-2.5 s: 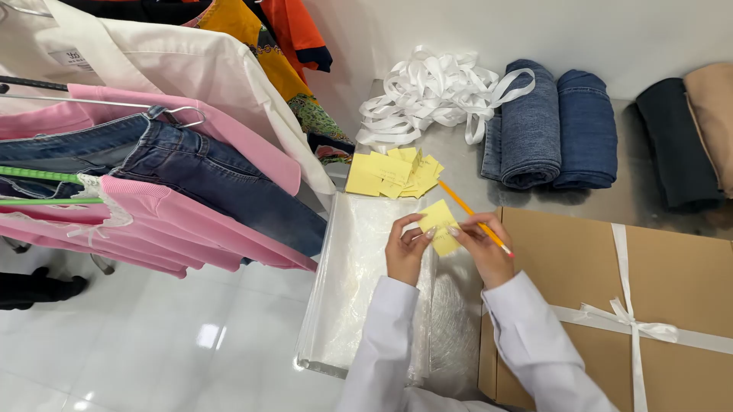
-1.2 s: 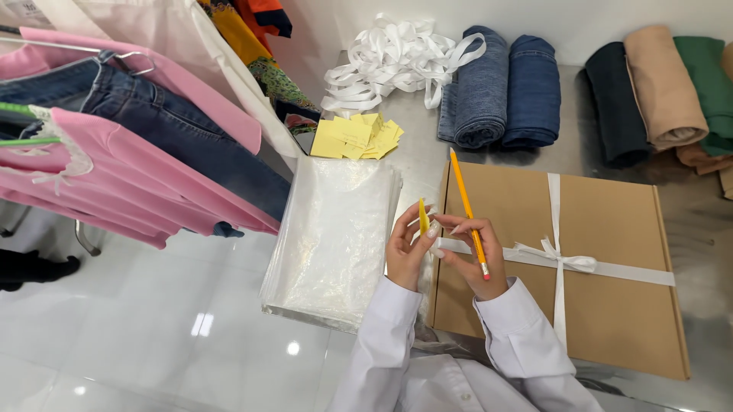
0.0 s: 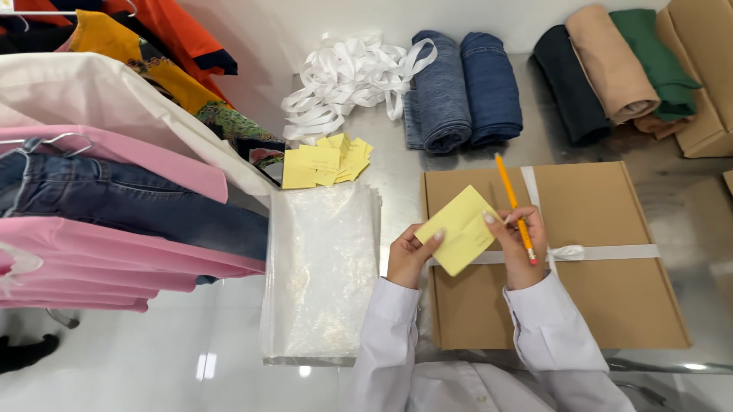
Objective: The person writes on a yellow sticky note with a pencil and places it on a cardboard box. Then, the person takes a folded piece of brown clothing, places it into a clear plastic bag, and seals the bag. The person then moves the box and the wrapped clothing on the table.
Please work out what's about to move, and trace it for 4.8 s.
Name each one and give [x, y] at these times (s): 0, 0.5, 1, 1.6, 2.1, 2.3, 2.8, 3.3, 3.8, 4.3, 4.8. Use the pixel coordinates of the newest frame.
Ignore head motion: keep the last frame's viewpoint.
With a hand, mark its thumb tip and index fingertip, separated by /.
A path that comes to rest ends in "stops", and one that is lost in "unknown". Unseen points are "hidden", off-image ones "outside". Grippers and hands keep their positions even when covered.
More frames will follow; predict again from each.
yellow sticky note: [459, 230] [503, 240] [599, 242] [610, 248] [603, 249] [609, 252] [601, 245] [605, 246] [589, 252] [584, 256] [583, 256]
yellow pencil with eraser: [517, 209] [569, 215] [651, 216] [672, 204] [635, 209] [661, 210] [665, 207] [679, 203] [651, 213] [628, 213] [620, 214]
left hand: [445, 233]/[439, 222] [491, 235]/[475, 231] [600, 247]/[559, 230] [620, 242]/[590, 218] [615, 239]/[611, 233] [612, 239]/[607, 232] [598, 240]/[588, 229] [588, 238]/[580, 229] [562, 239]/[565, 235] [559, 244]/[565, 241] [561, 248]/[568, 246]
right hand: [491, 217]/[513, 220] [534, 237]/[559, 229] [618, 234]/[642, 233] [632, 234]/[658, 220] [617, 235]/[639, 227] [641, 228]/[661, 227] [628, 231]/[663, 233] [633, 231]/[666, 230] [620, 236]/[645, 235] [606, 237]/[630, 235] [602, 235]/[624, 234]

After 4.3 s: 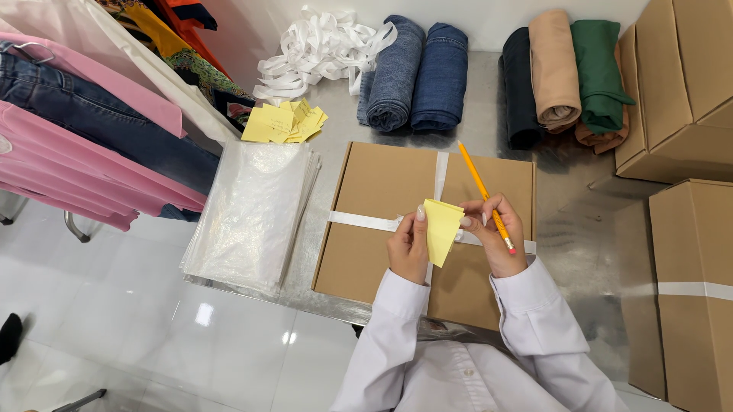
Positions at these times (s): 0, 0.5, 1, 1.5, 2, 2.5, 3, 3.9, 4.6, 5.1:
yellow sticky note: [442, 230] [444, 231] [444, 231] [442, 232] [439, 239] [438, 239] [445, 221] [446, 220] [448, 217] [467, 203]
yellow pencil with eraser: [487, 198] [485, 199] [485, 200] [490, 198] [488, 198] [486, 199] [487, 198] [490, 199] [488, 200] [537, 198]
left hand: [420, 214]/[432, 216] [421, 219]/[433, 220] [422, 217]/[435, 219] [421, 216]/[433, 218] [425, 211]/[431, 216] [419, 210]/[424, 218] [426, 211]/[430, 213] [426, 215]/[428, 218] [422, 215]/[426, 225] [457, 206]/[452, 205]
right hand: [463, 216]/[486, 218] [465, 215]/[487, 219] [465, 217]/[487, 220] [463, 215]/[489, 219] [458, 219]/[486, 223] [457, 219]/[483, 221] [456, 219]/[483, 221] [460, 212]/[484, 219] [458, 217]/[482, 222] [503, 205]/[521, 220]

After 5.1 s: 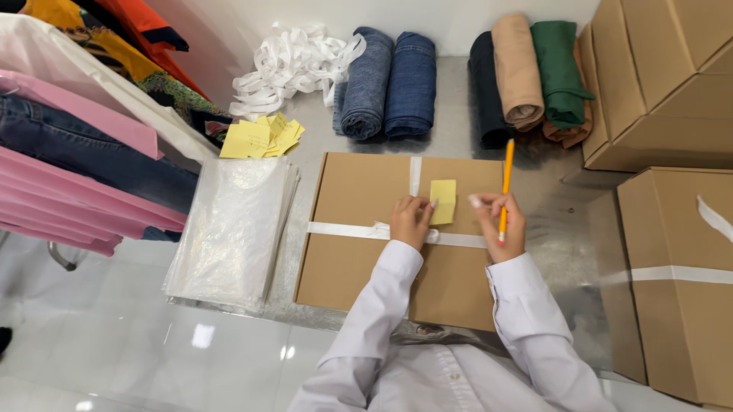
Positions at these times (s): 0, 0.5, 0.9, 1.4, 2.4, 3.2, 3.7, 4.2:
yellow pencil with eraser: [506, 191] [470, 189] [480, 198] [486, 204] [508, 219] [500, 193] stops
left hand: [434, 205]/[429, 205] [439, 214]/[427, 212] stops
right hand: [474, 200]/[493, 214] [483, 190]/[473, 186] [488, 194]/[476, 189] [481, 201]/[481, 202] [484, 196]/[480, 195] [453, 184]/[458, 191] stops

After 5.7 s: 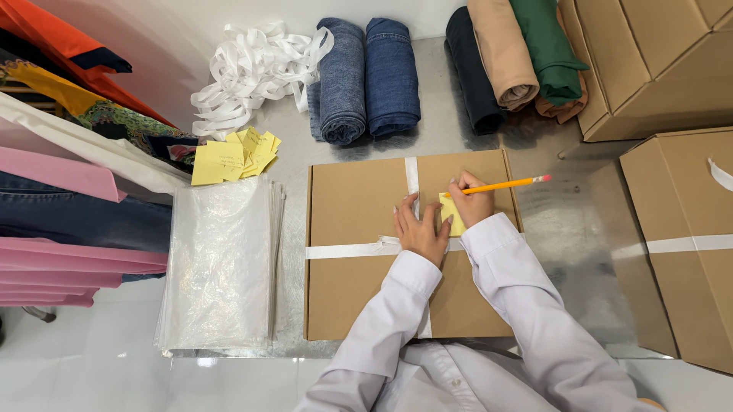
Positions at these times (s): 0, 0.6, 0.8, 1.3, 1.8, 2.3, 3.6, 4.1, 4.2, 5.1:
yellow pencil with eraser: [497, 187] [499, 184] [501, 184] [506, 182] [506, 182] [506, 183] [509, 183] [519, 172] [519, 181] [513, 181]

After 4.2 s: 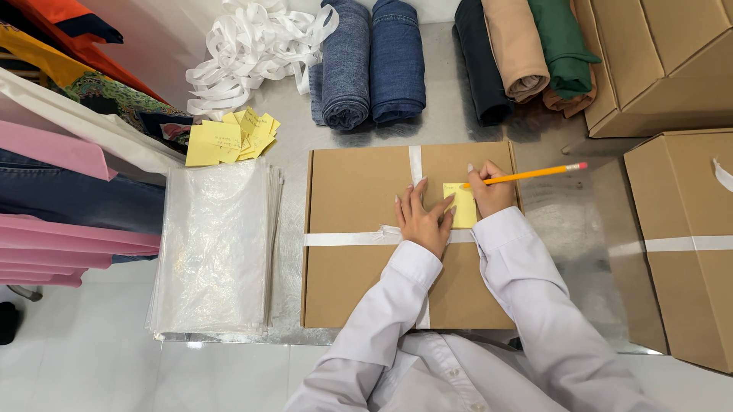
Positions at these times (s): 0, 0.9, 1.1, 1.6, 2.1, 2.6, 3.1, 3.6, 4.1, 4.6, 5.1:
yellow pencil with eraser: [523, 175] [517, 175] [520, 174] [520, 176] [525, 175] [523, 176] [525, 175] [525, 177] [525, 178] [524, 178] [543, 184]
right hand: [471, 168]/[477, 185] [468, 173]/[475, 185] [469, 172]/[476, 185] [471, 171]/[477, 185] [476, 173]/[481, 185] [475, 174]/[480, 186] [477, 174]/[482, 186] [477, 173]/[481, 185] [481, 175]/[485, 186] [483, 176]/[486, 187] [491, 166]/[494, 180]

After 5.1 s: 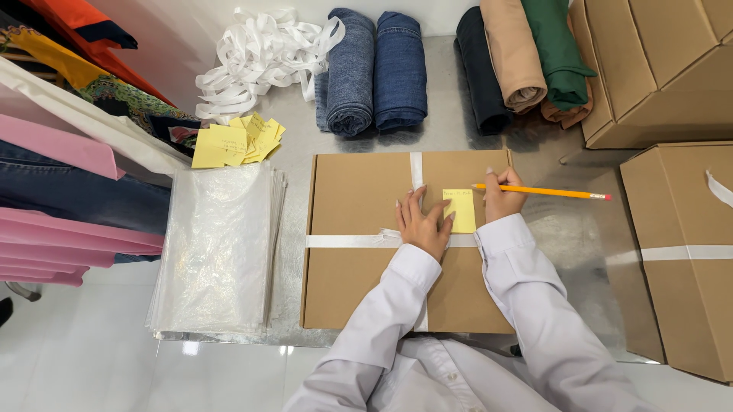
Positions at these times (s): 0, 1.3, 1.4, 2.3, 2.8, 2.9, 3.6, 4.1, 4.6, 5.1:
yellow pencil with eraser: [541, 191] [500, 189] [502, 187] [506, 188] [518, 184] [516, 180] [511, 189] [513, 188] stops
right hand: [490, 173]/[493, 187] [457, 185]/[462, 196] [459, 184]/[464, 195] [463, 185]/[467, 196] [471, 185]/[475, 195] [469, 185]/[473, 194] [465, 187]/[472, 197] [469, 186]/[474, 197] stops

